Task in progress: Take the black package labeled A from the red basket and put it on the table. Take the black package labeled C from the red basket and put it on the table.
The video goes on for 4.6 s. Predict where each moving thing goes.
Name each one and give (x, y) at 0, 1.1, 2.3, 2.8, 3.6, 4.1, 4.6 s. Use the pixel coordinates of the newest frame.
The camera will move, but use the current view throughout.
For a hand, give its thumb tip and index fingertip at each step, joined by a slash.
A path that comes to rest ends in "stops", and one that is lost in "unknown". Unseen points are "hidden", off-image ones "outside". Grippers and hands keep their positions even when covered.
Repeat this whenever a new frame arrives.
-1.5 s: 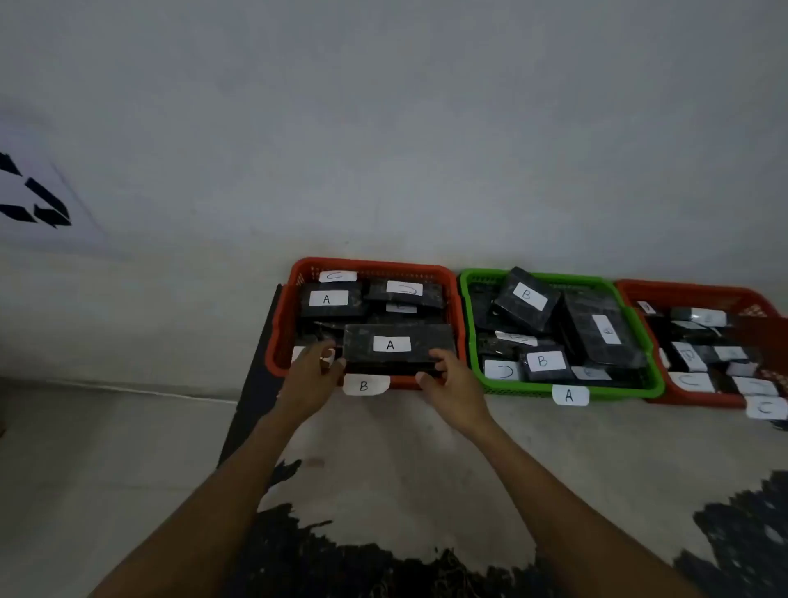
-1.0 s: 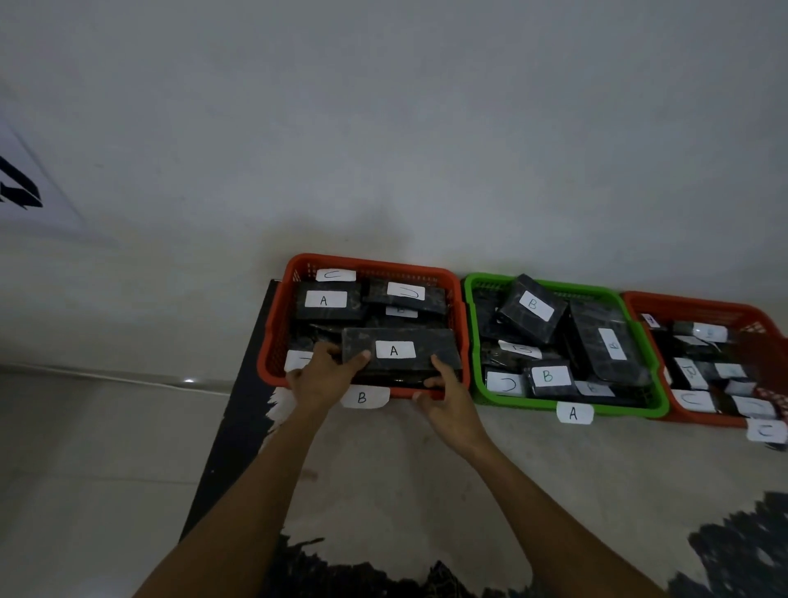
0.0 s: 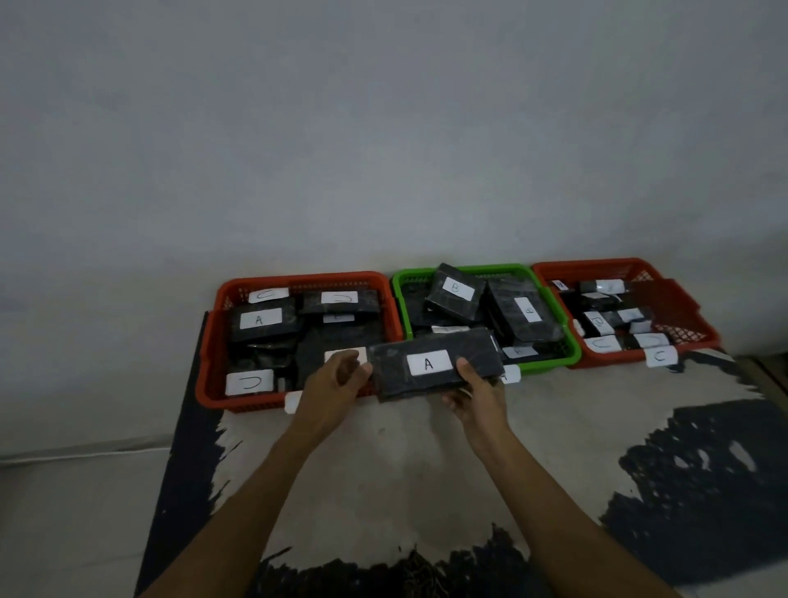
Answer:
long flat black package labeled A: (435, 363) (553, 451) stops
small black package labeled C: (250, 382) (250, 382) (264, 387) (286, 364) (356, 330) (338, 292) (343, 291)
long glossy black package labeled C: (340, 301) (340, 301) (340, 301) (340, 301) (340, 301) (340, 301) (320, 295)
left hand: (366, 366)/(361, 355) (432, 422)/(437, 402) (260, 385)/(254, 365) (267, 352)/(275, 342) (261, 345)/(265, 331) (256, 295)/(240, 285) (278, 295)/(263, 301)
right hand: (455, 364)/(469, 360) (500, 412)/(511, 388) (329, 372)/(335, 356) (303, 348)/(301, 341) (357, 333)/(368, 322) (339, 286)/(345, 291) (348, 287)/(350, 286)

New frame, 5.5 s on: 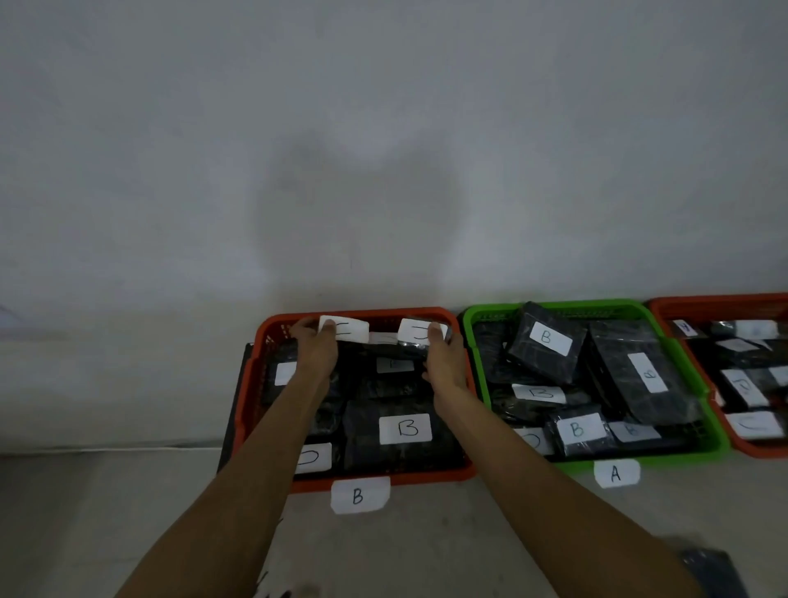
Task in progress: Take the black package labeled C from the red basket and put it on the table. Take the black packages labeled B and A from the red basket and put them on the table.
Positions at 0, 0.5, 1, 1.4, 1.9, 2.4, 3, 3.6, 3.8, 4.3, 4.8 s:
small black package labeled C: (421, 333) (493, 342) (680, 437) outside outside outside outside outside outside hidden hidden
long glossy black package labeled C: (385, 342) (447, 352) (659, 458) outside outside stops
small black package labeled C: (343, 329) (390, 342) (608, 435) (758, 505) (787, 537) outside outside outside stops
left hand: (327, 322)/(314, 318) (376, 340)/(373, 337) (604, 426)/(590, 422) (762, 497)/(741, 488) (787, 541)/(772, 527) outside (784, 534)/(748, 498) (584, 478)/(597, 470) (469, 491)/(474, 470) (335, 462)/(336, 438) (373, 436)/(343, 434)
right hand: (435, 325)/(438, 326) (520, 345)/(513, 343) (748, 466)/(732, 461) outside outside outside outside (640, 485)/(621, 457) (538, 496)/(517, 476) (427, 451)/(430, 428) (404, 426)/(439, 395)

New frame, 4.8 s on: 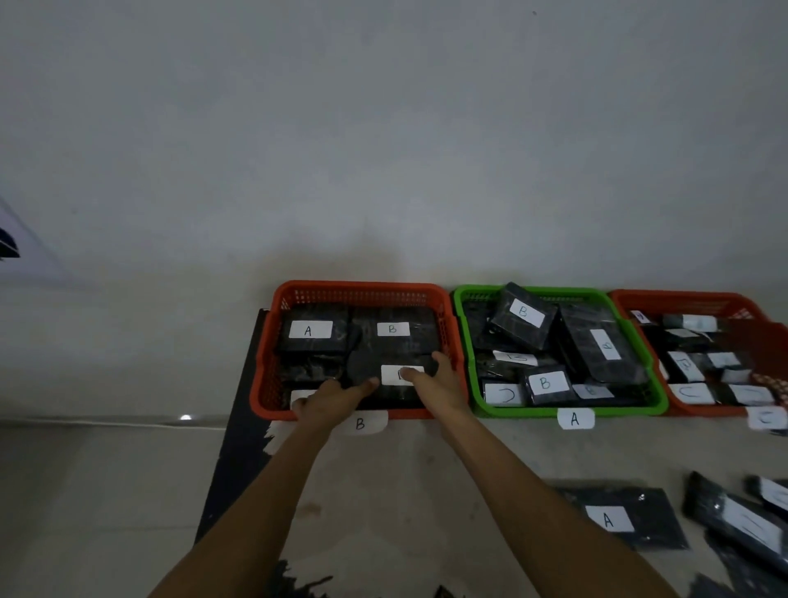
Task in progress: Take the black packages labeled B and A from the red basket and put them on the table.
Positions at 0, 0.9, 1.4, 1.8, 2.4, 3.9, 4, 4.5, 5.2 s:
black box-shaped package labeled A: (313, 330) (313, 330) (313, 330) (313, 330) (314, 330) (383, 330) (383, 329) (385, 329) (364, 330)
left hand: (375, 378)/(346, 383) (325, 371)/(333, 375) (327, 380)/(329, 382) (324, 385)/(324, 385) (310, 377)/(303, 364) (336, 351)/(286, 318) (335, 352)/(285, 321) (312, 336)/(290, 313) (312, 330)/(305, 314)
right hand: (402, 369)/(432, 351) (417, 365)/(423, 353) (419, 361)/(431, 337) (421, 370)/(421, 352) (341, 321)/(361, 312) (403, 328)/(407, 329) (403, 326)/(403, 329) (408, 326)/(404, 328) (378, 317)/(367, 326)

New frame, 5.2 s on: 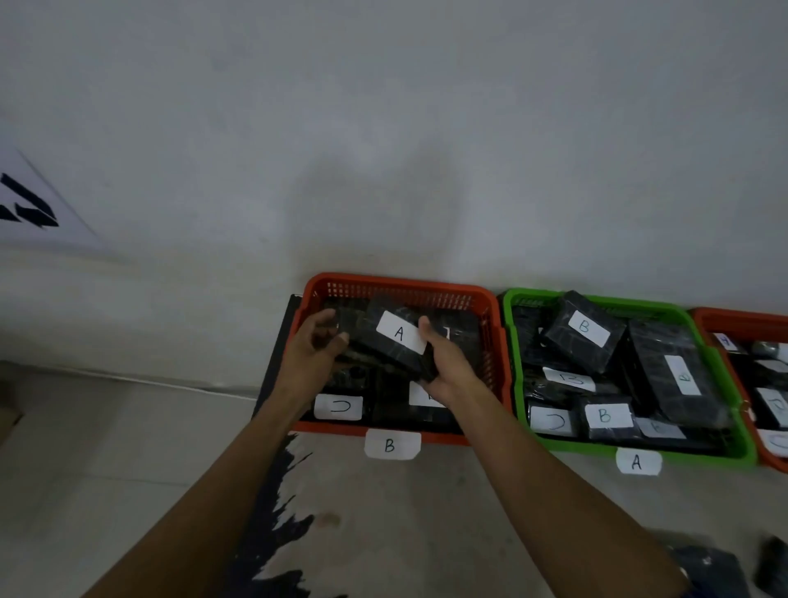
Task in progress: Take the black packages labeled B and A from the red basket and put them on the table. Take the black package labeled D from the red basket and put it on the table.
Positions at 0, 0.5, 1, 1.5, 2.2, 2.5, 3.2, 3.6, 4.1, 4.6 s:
black box-shaped package labeled A: (400, 333) (449, 345) (552, 405) (694, 574) outside (672, 582) stops
glossy black package labeled A: (363, 339) (416, 356) (504, 419) (586, 542) (558, 494) (587, 501) stops
small black package labeled C: (339, 407) (339, 407) (339, 407) (339, 407) (339, 407) (339, 407) (339, 407) (339, 407) (349, 408) (398, 383)
left hand: (344, 332)/(338, 312) (345, 369)/(349, 365) (476, 394)/(489, 399) (576, 537)/(573, 519) (535, 502)/(518, 478) (576, 497)/(533, 465) (375, 392)/(380, 382) (340, 406)/(330, 377) (344, 397)/(322, 361) (388, 364)/(389, 355)
right hand: (417, 320)/(404, 328) (467, 338)/(452, 341) (578, 395)/(556, 396) (717, 559)/(695, 561) (701, 567)/(695, 572) (673, 548)/(693, 525) (449, 401)/(448, 390) (369, 396)/(379, 383) (373, 390)/(382, 384) (415, 370)/(418, 353)

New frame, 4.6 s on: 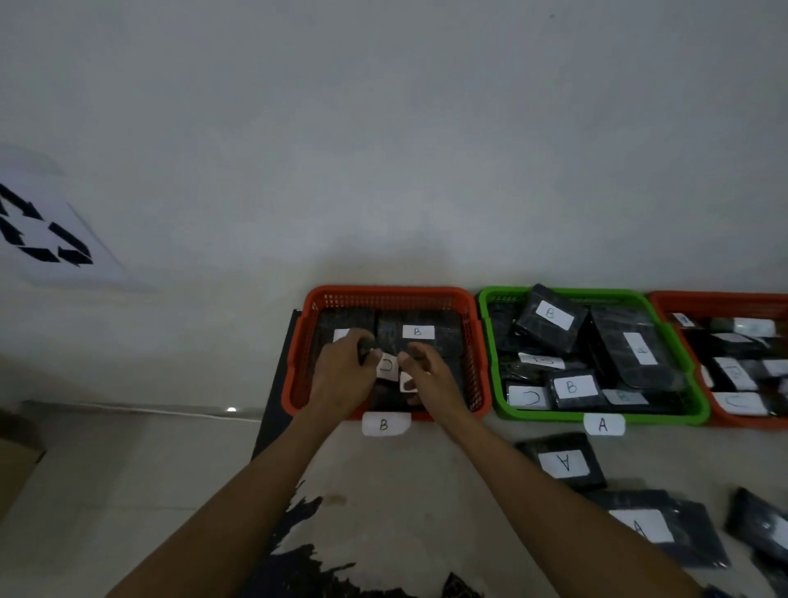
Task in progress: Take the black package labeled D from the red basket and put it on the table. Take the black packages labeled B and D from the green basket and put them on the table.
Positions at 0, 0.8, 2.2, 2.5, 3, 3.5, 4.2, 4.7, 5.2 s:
small black package labeled C: (387, 366) outside outside stops
small black package labeled B: (575, 388) (575, 388) (575, 388) (575, 388) (575, 388) (598, 382) (626, 365) stops
narrow glossy black package labeled B: (540, 364) (540, 364) (540, 364) (540, 364) (540, 364) (540, 364) (554, 365) (564, 366) (566, 383)
left hand: (377, 350)/(377, 343) (746, 447)/(720, 412) (774, 482)/(767, 458) (693, 427)/(705, 414) (581, 398)/(555, 372) (563, 393)/(561, 369) (546, 365)/(527, 375) (552, 356)/(542, 371) (542, 368)/(524, 366)
right hand: (401, 355)/(403, 343) outside outside (747, 421)/(730, 413) (609, 404)/(601, 372) (613, 378)/(605, 376) (645, 371)/(630, 367) (649, 369)/(633, 365) (642, 362)/(628, 366)

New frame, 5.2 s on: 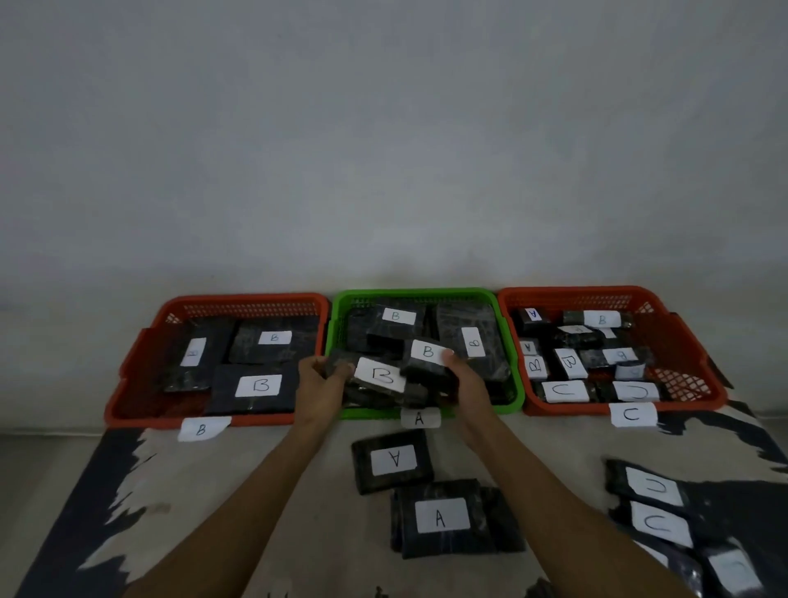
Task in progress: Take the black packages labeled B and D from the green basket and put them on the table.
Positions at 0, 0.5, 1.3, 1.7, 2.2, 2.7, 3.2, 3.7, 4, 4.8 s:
small black package labeled B: (431, 358) (274, 459) (230, 451) (237, 448) stops
narrow glossy black package labeled B: (379, 379) (213, 493) (156, 453) stops
square black package labeled B: (398, 321) (398, 321) (398, 321) (398, 321) (398, 321) (398, 321) (398, 321) (405, 324) (407, 321) (168, 458)
large flat black package labeled B: (472, 342) (472, 342) (472, 342) (472, 342) (472, 342) (472, 342) (468, 333) (466, 334) (467, 334) (276, 404)
left hand: (348, 365)/(333, 364) (172, 478)/(163, 474) (137, 463)/(127, 452) (214, 417)/(215, 410) (353, 376)/(361, 372) (363, 365)/(362, 358) (373, 355)/(371, 350) (393, 325)/(383, 333) (396, 336)/(384, 337) (122, 452)/(142, 445)
right hand: (441, 354)/(433, 359) (284, 446)/(283, 459) (252, 454)/(250, 449) (299, 422)/(288, 426) (453, 381)/(451, 367) (486, 357)/(517, 349) (476, 359)/(495, 364) (475, 359)/(498, 363) (475, 360)/(496, 363) (321, 408)/(324, 391)

